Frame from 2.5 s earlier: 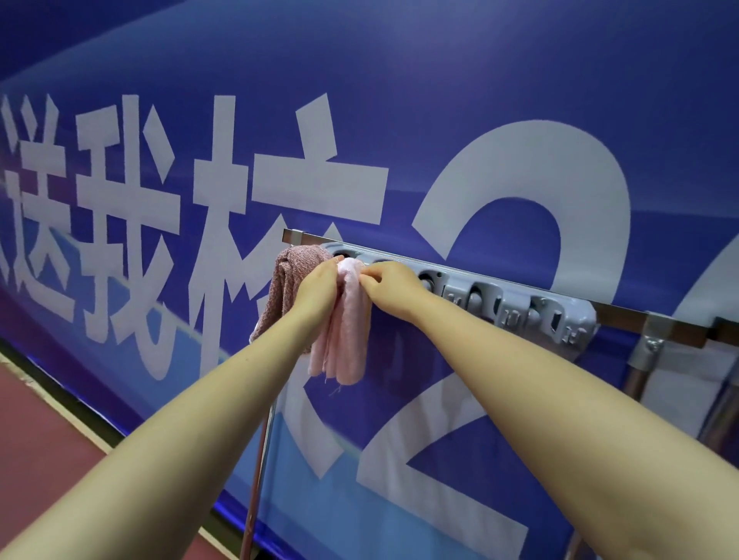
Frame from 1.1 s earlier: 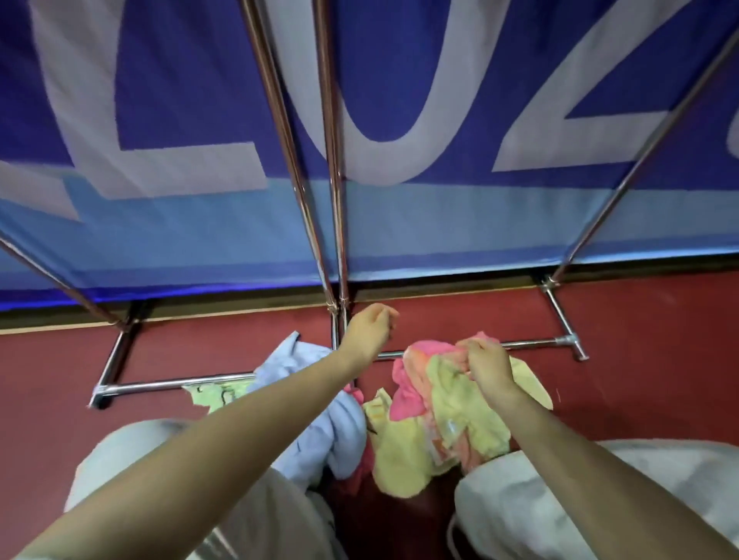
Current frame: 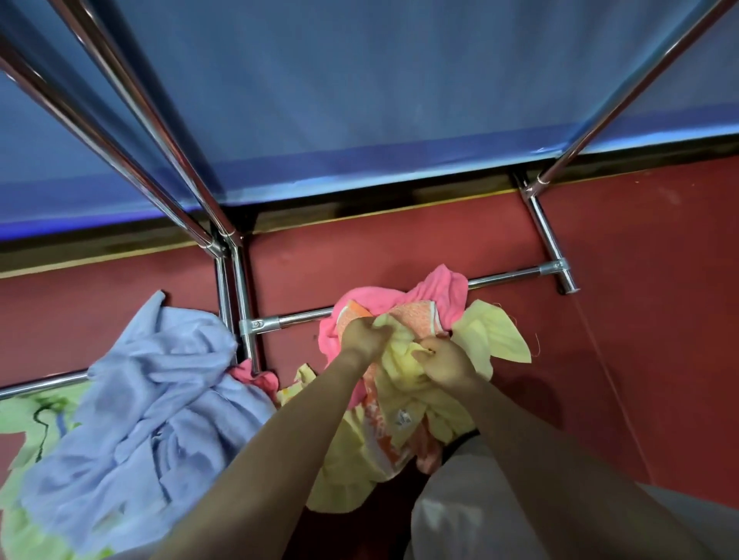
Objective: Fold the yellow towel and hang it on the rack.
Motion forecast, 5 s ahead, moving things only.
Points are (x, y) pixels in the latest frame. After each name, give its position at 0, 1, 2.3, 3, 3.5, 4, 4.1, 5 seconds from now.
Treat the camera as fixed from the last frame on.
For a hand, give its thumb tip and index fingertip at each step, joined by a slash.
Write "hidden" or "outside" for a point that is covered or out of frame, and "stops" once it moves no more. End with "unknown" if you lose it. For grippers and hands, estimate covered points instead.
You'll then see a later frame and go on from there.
yellow towel: (406, 381) outside hidden outside hidden hidden outside hidden
left hand: (389, 325)/(387, 332) outside/(385, 548) unknown

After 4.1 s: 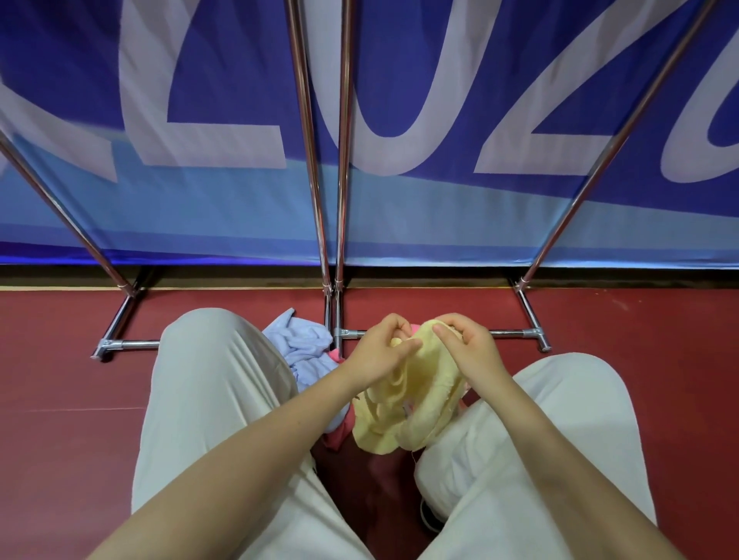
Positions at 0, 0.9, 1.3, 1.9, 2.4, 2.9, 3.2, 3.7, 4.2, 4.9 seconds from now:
yellow towel: (418, 383) (394, 347) (377, 348) (401, 369) (410, 390) (403, 373) (393, 360) (382, 352) (406, 385) (369, 353)
left hand: (419, 338)/(413, 336) (363, 273)/(366, 280) (304, 254)/(312, 261) (370, 311)/(377, 311) (422, 321)/(424, 342) (404, 311)/(396, 324) (375, 292)/(370, 307) (338, 286)/(343, 300) (361, 295)/(374, 290) (352, 262)/(359, 277)
right hand: (434, 327)/(425, 328) (441, 325)/(433, 331) (443, 334)/(427, 330) (441, 321)/(428, 318) (443, 313)/(429, 311) (430, 337)/(418, 335) (444, 343)/(431, 341) (449, 334)/(442, 339) (436, 329)/(423, 324) (380, 314)/(381, 315)

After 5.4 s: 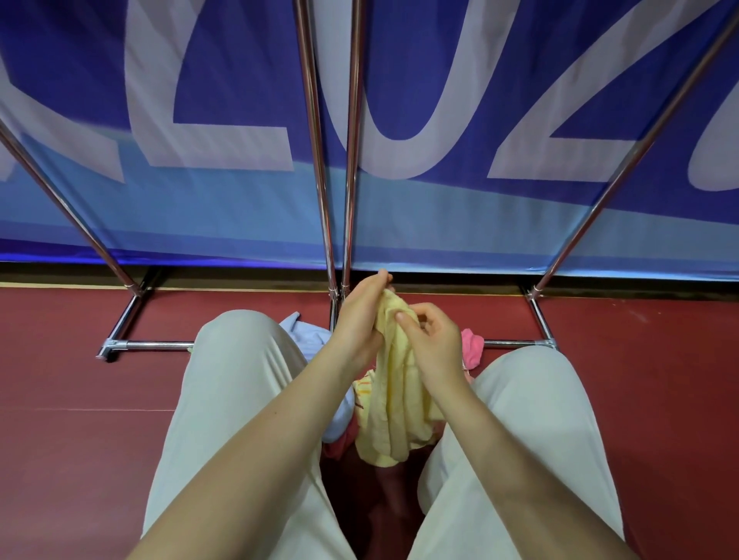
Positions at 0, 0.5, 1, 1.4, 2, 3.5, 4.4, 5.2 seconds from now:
yellow towel: (396, 379) (403, 359) (395, 372) (386, 356) (401, 386) (350, 371) (343, 356) (371, 351)
left hand: (386, 273)/(396, 281) (385, 295)/(398, 302) (368, 289)/(379, 287) (366, 291)/(376, 290) (410, 303)/(423, 303) (283, 277)/(298, 276) (287, 277)/(299, 275) (261, 303)/(263, 313)
right hand: (398, 312)/(397, 316) (426, 309)/(426, 312) (427, 311)/(422, 305) (419, 305)/(415, 304) (414, 299)/(412, 302) (391, 377)/(411, 391) (419, 371)/(427, 377) (473, 313)/(470, 329)

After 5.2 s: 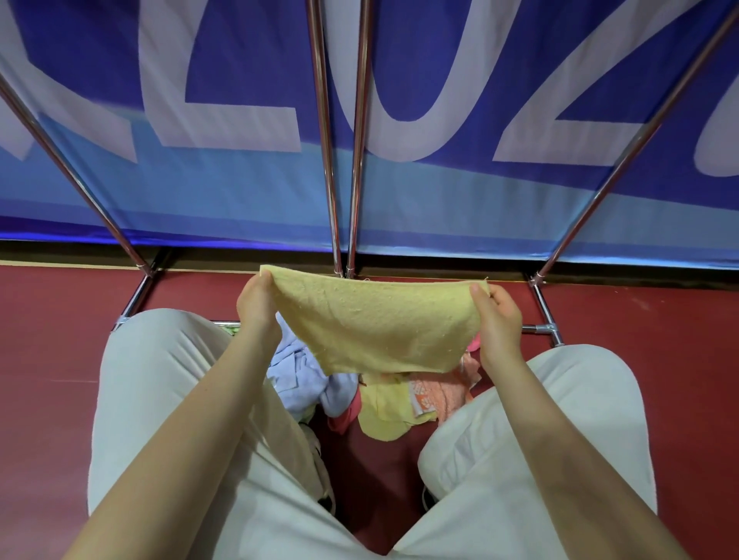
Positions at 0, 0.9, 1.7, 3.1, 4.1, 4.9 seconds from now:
yellow towel: (375, 321) (380, 335) (404, 343) (412, 340) (411, 340) (387, 319)
left hand: (270, 275)/(273, 283) (318, 277)/(324, 283) (401, 270)/(413, 272) (418, 281)/(428, 287) (420, 285)/(434, 289) (381, 261)/(388, 278)
right hand: (474, 287)/(470, 302) (454, 297)/(456, 314) (424, 276)/(418, 283) (426, 285)/(428, 266) (431, 286)/(429, 286) (409, 316)/(416, 324)

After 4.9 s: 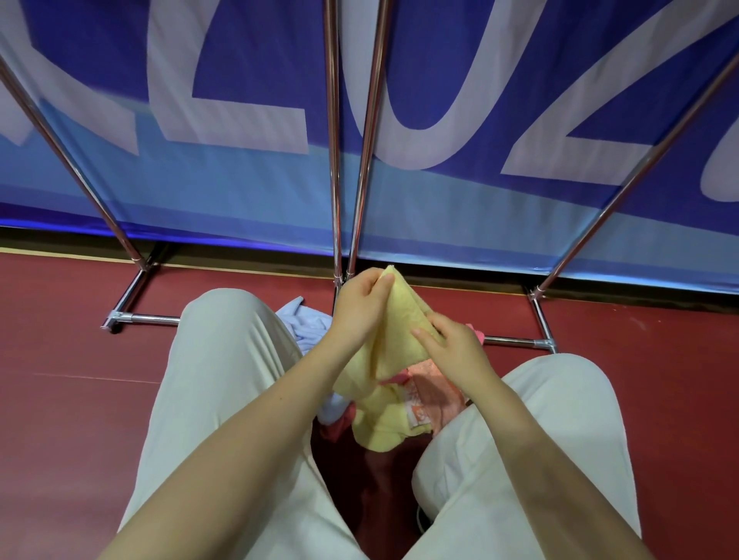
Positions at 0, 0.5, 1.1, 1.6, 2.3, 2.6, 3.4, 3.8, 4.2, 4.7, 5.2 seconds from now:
yellow towel: (390, 333) (394, 367) (382, 333) (397, 349) (415, 343) (419, 339) (403, 346) (407, 351) (387, 298) (378, 308) (364, 299)
left hand: (388, 273)/(394, 291) (394, 293)/(407, 301) (348, 273)/(360, 290) (362, 282)/(370, 294) (406, 276)/(423, 277) (417, 276)/(437, 273) (397, 276)/(410, 279) (405, 282)/(412, 291) (380, 250)/(388, 252) (366, 250)/(376, 251) (324, 230)/(337, 233)
right hand: (413, 330)/(420, 338) (429, 330)/(433, 322) (423, 319)/(429, 331) (445, 299)/(445, 323) (441, 279)/(431, 294) (455, 277)/(429, 293) (419, 287)/(423, 300) (436, 283)/(426, 297) (377, 318)/(387, 309) (381, 331)/(374, 324) (387, 328)/(402, 345)

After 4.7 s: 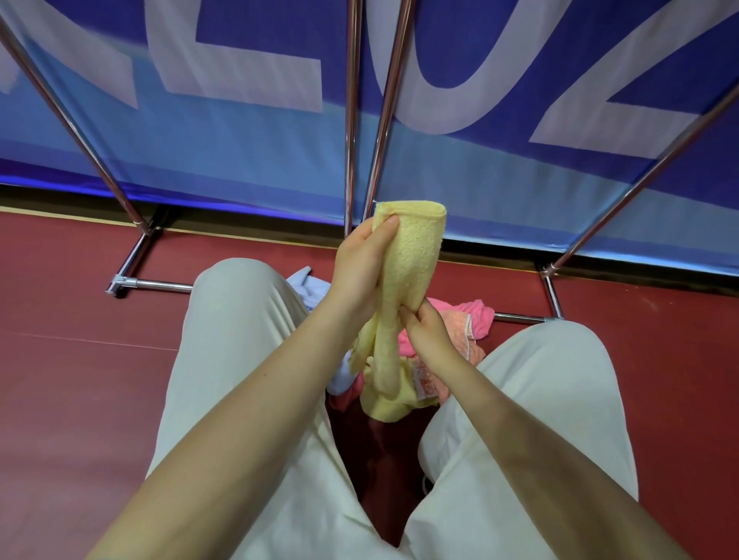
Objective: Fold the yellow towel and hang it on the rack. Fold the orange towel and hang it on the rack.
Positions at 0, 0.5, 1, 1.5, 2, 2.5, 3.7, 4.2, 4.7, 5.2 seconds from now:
yellow towel: (401, 283) (387, 274) (399, 291) (392, 286) (348, 132) outside outside outside outside outside
left hand: (394, 221)/(403, 222) (348, 197)/(362, 202) (351, 204)/(363, 207) (333, 203)/(342, 212) (208, 53)/(212, 26) outside unknown
right hand: (400, 307)/(392, 299) (408, 304)/(423, 323) (429, 305)/(428, 293) (416, 286)/(413, 298) (359, 106)/(360, 122) outside outside outside outside outside

